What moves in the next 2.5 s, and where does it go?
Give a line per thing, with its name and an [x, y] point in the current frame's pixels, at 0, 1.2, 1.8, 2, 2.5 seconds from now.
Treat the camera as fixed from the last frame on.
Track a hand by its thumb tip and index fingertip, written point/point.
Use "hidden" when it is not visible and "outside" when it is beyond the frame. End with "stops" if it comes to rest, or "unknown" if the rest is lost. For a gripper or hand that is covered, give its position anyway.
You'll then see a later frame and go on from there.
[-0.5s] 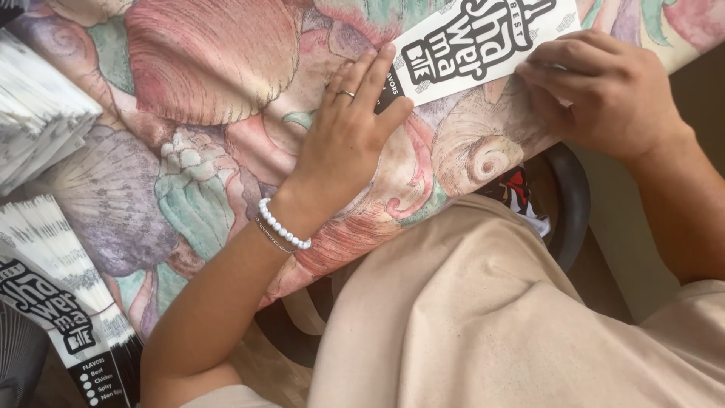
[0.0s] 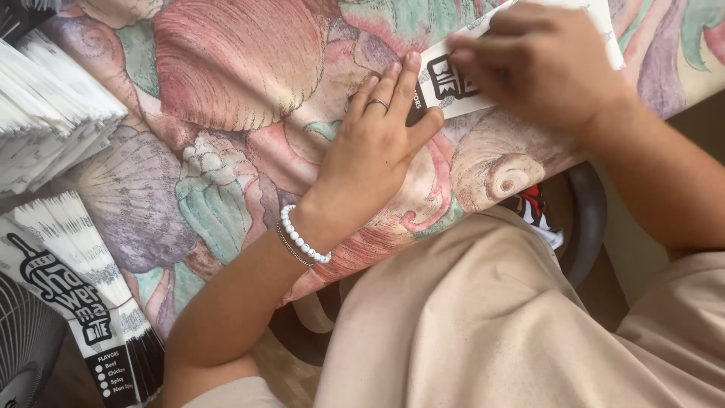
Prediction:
white and black printed shawarma paper wrapper: [510, 59] [505, 62] [481, 59] [501, 82] outside
left hand: [406, 125]/[427, 119] [387, 120]/[384, 108] [405, 88]/[395, 71] [399, 65]/[393, 77] outside
right hand: [449, 54]/[484, 66] [389, 113]/[383, 76] [433, 82]/[427, 17] [425, 76]/[444, 65] [510, 31]/outside

